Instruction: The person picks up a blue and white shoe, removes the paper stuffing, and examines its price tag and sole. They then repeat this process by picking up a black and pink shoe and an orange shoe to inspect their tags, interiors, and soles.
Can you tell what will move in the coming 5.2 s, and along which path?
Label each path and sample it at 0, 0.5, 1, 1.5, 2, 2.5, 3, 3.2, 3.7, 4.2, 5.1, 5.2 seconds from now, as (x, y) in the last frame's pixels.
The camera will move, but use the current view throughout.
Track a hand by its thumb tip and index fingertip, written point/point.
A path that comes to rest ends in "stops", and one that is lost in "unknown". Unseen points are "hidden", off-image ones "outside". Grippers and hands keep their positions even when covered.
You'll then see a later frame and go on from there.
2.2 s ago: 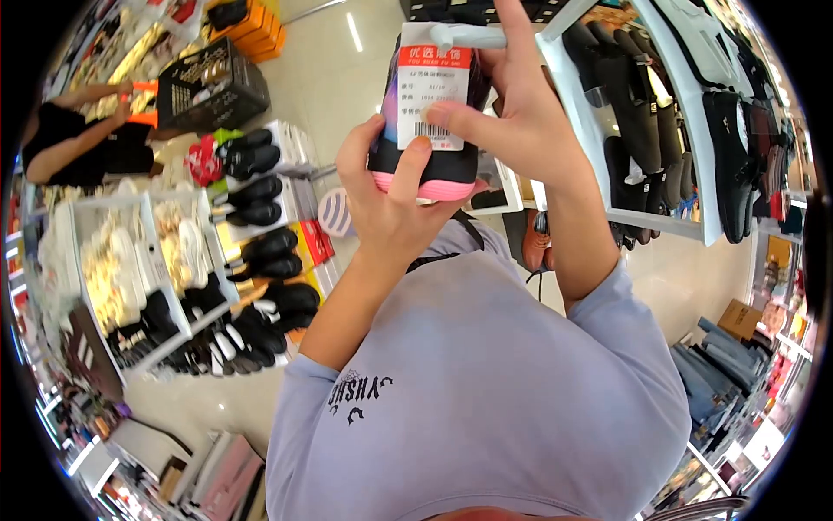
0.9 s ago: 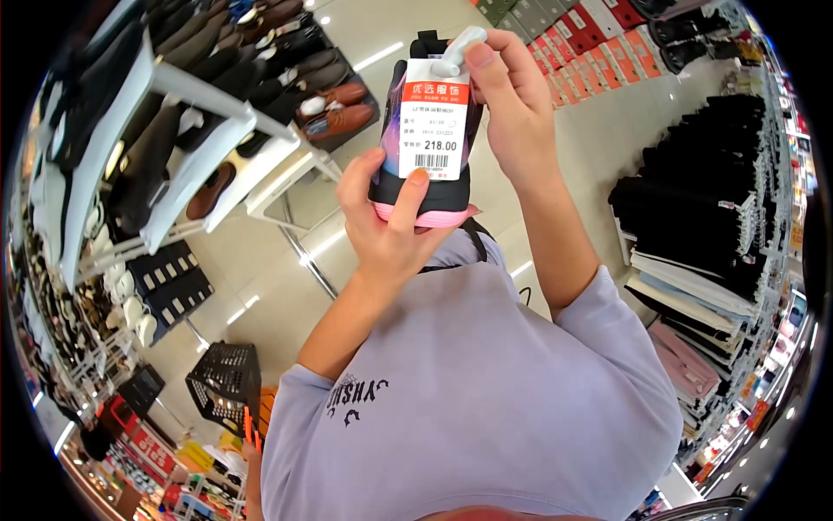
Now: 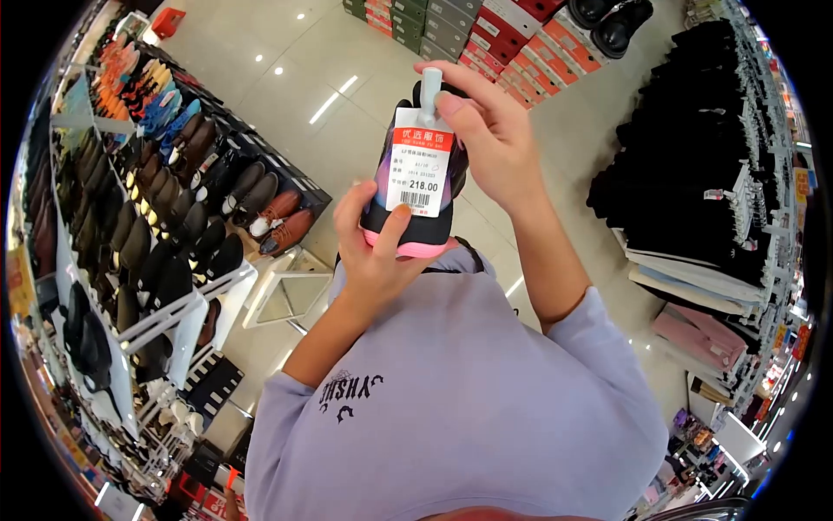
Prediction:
black, purple and pink sneaker: (416, 175) (292, 45) outside outside outside outside outside outside outside outside hidden hidden
left hand: (448, 240)/(406, 208) (337, 106)/(276, 65) (266, 16)/(227, 2) outside outside outside outside/(139, 2) outside/(139, 1) outside outside unknown
right hand: (446, 102)/(423, 78) outside outside outside outside outside outside outside unknown

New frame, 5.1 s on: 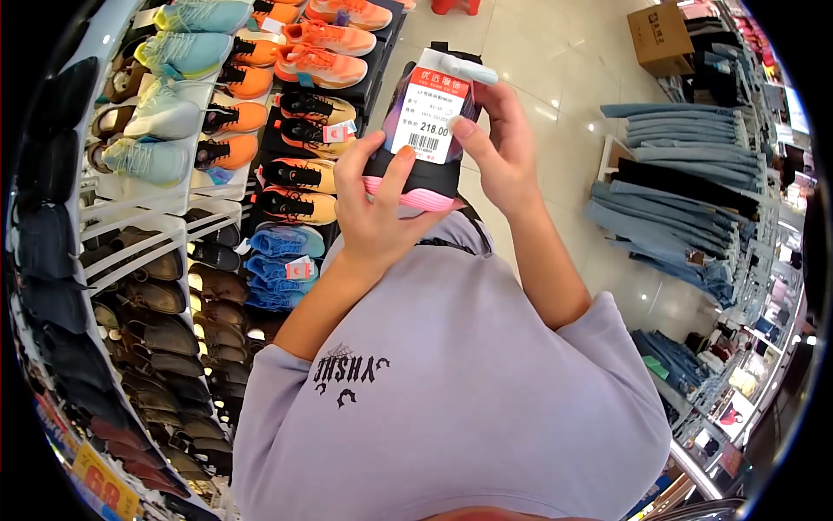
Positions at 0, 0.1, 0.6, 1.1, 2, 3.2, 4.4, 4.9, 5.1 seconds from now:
black, purple and pink sneaker: (424, 132) (412, 114) (393, 18) outside (396, 4) (512, 378) (400, 492) (430, 520) outside
left hand: (453, 200)/(409, 151) (449, 185)/(388, 130) (442, 75)/(366, 26) (455, 0)/outside (456, 18)/(405, 15) (532, 319)/(535, 398) (399, 463)/(421, 500) (430, 500)/outside (435, 503)/outside
right hand: (453, 123)/(466, 78) (439, 105)/(451, 62) (418, 7)/outside outside (422, 10)/outside (536, 362)/(478, 385) (405, 493)/(373, 501) outside outside

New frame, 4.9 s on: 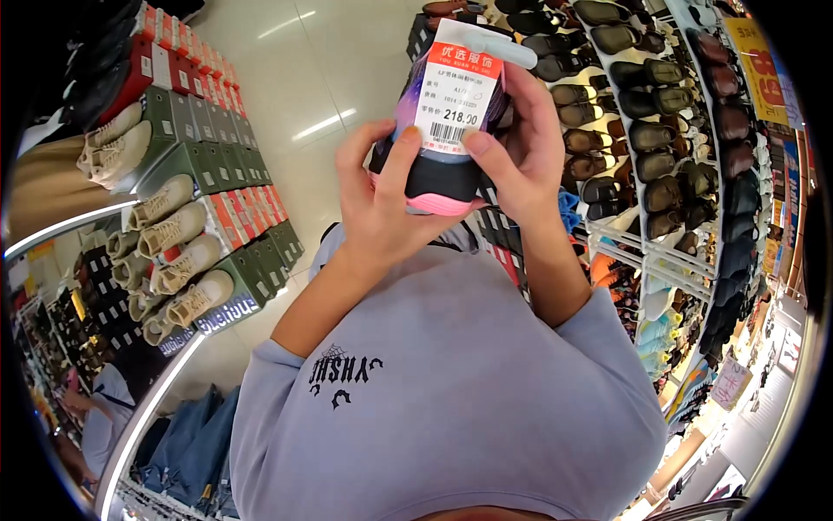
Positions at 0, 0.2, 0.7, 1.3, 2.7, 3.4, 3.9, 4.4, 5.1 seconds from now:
black, purple and pink sneaker: (445, 124) (395, 83) outside outside hidden hidden hidden hidden hidden
left hand: (472, 194)/(413, 130) (429, 162)/(353, 85) (403, 48)/outside outside unknown
right hand: (468, 139)/(499, 63) (409, 97)/(446, 28) outside outside unknown

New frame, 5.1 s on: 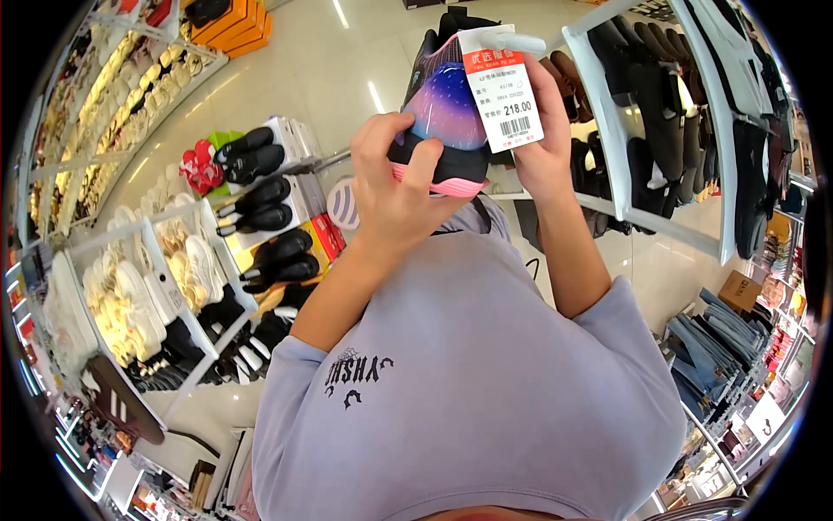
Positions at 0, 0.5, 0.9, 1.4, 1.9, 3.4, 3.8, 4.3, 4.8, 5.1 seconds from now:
black, purple and pink sneaker: (449, 109) outside outside outside outside outside outside hidden hidden outside
left hand: (475, 175)/(438, 142) (511, 27)/outside outside outside outside outside unknown
right hand: (488, 126)/(512, 51) outside outside outside outside unknown

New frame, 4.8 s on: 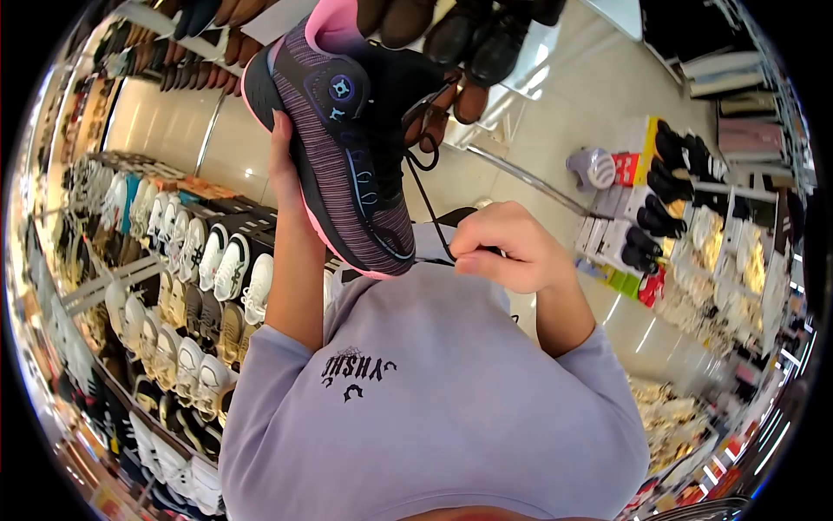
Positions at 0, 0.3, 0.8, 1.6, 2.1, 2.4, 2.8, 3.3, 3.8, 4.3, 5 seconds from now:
black, purple and pink sneaker: (346, 141) (468, 145) (663, 228) (685, 150) (709, 119) (720, 94) (719, 56) outside outside outside outside
left hand: (277, 112)/(328, 92) (426, 112)/(443, 93) (670, 197)/(659, 182) (685, 116)/(691, 128) (699, 86)/(703, 99) (714, 68)/(714, 78) (689, 29)/(688, 36) outside outside outside outside
right hand: (455, 262)/(458, 259) (535, 253)/(542, 225) (683, 243)/(679, 246) (720, 196)/(731, 194) (724, 130)/(725, 125) (733, 116)/(732, 116) (761, 118)/(757, 120) (735, 40)/(731, 35) unknown

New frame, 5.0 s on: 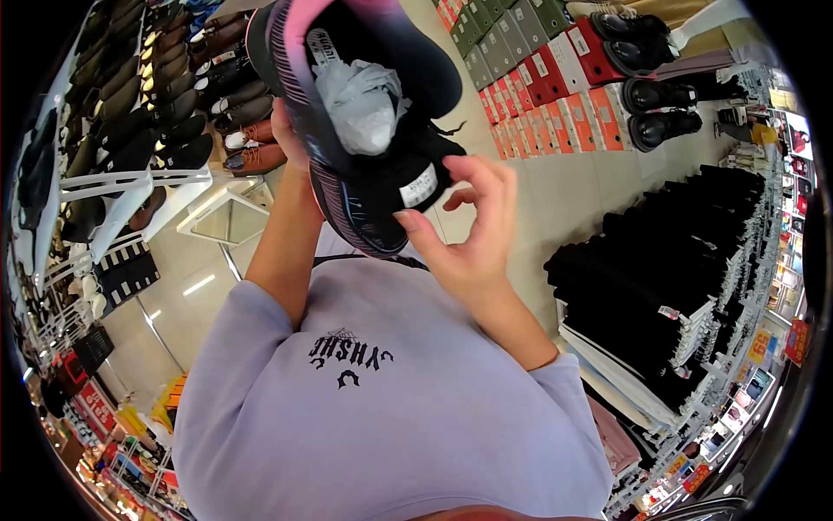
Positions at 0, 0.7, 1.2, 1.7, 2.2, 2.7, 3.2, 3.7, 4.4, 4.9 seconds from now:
black, purple and pink sneaker: (367, 128) (236, 3) outside outside outside outside hidden hidden hidden hidden
left hand: (264, 101)/(346, 61) outside (179, 2)/outside outside outside unknown
right hand: (403, 211)/(452, 159) (234, 42)/outside (210, 16)/outside outside outside outside unknown

